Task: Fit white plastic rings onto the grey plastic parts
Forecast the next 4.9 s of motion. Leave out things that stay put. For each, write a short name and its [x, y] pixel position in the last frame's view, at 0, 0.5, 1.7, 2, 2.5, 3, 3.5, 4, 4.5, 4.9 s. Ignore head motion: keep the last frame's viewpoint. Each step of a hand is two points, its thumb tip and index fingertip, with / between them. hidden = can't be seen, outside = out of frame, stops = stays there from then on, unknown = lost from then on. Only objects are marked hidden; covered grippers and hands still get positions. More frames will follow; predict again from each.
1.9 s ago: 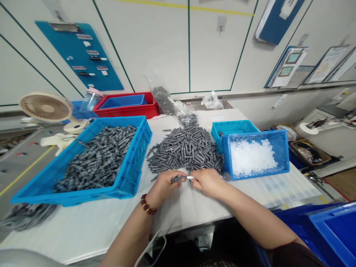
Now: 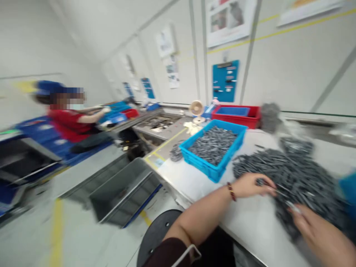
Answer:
white pen-like ring applicator tool: hidden [289, 209] [281, 209] [281, 210] [283, 213] [290, 204] [286, 204] [284, 207] [280, 208] [283, 214]
handful of grey plastic parts: [263, 182] [256, 185] [262, 195] [262, 195] [264, 197] [251, 175] [250, 181] [257, 186] [261, 192] [265, 200]
left hand: [231, 171]/[226, 173] [273, 194]/[272, 195] [275, 203]/[279, 205] [275, 202]/[278, 205] [277, 205]/[281, 208] [266, 183]/[257, 182] [253, 185]/[250, 188] [271, 192]/[269, 194] [274, 200]/[275, 202] [277, 208]/[279, 209]

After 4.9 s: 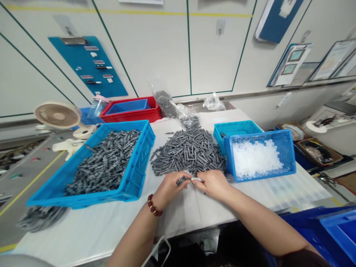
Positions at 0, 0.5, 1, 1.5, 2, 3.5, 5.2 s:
white pen-like ring applicator tool: [196, 179] [193, 178] [193, 179] [196, 179] [199, 175] [193, 172] hidden
handful of grey plastic parts: [181, 180] [177, 179] [176, 179] [178, 181] [170, 177] [176, 171] hidden
left hand: [189, 180]/[192, 179] [186, 177]/[189, 176] [185, 178]/[189, 177] [187, 179]/[190, 179] [179, 173]/[180, 173] [183, 172]/[182, 171] unknown

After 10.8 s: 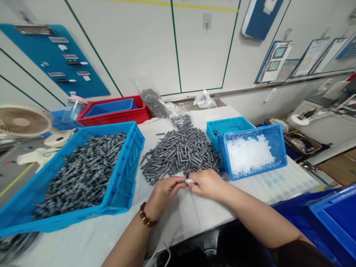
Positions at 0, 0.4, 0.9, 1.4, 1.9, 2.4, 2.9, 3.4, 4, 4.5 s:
white pen-like ring applicator tool: [190, 181] [189, 180] [192, 179] [192, 169] [193, 170] [191, 175] [190, 181] [190, 179] stops
handful of grey plastic parts: [178, 183] [178, 182] [176, 182] [176, 178] [173, 175] [171, 179] [178, 186] [174, 183] stops
left hand: [184, 183]/[186, 180] [182, 181]/[187, 177] [181, 181]/[186, 179] [178, 178]/[179, 175] [176, 176]/[179, 177] [179, 178]/[181, 175] [184, 183]/[192, 177] [182, 180]/[186, 178] stops
right hand: [189, 184]/[192, 184] [189, 183]/[191, 184] [188, 182]/[193, 183] [192, 172]/[193, 176] [193, 172]/[196, 178] [191, 178]/[193, 180] [189, 184]/[190, 182] [191, 181]/[191, 184] [189, 181]/[195, 183] [189, 179]/[195, 184]

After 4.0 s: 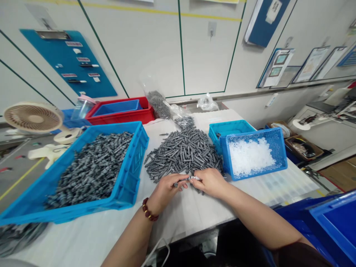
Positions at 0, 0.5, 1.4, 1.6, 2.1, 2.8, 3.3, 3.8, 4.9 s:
white pen-like ring applicator tool: [195, 178] [194, 177] [200, 174] [199, 177] [198, 175] [197, 166] [195, 169] [196, 173] [196, 182]
handful of grey plastic parts: [178, 183] [176, 181] [176, 177] [176, 176] [178, 176] [167, 172] [171, 175] [170, 179] [179, 185]
left hand: [186, 181]/[191, 178] [186, 179]/[190, 175] [186, 175]/[184, 175] [186, 175]/[185, 176] [188, 174]/[188, 180] [169, 167]/[171, 174] [173, 175]/[175, 172] [179, 176]/[181, 175] [187, 185]/[189, 183]
right hand: [191, 180]/[197, 182] [191, 178]/[197, 183] [191, 176]/[189, 176] [192, 177]/[186, 175] [191, 176]/[187, 173] [197, 169]/[194, 166] [196, 171]/[196, 173] [196, 175]/[198, 178] [191, 184]/[198, 184]

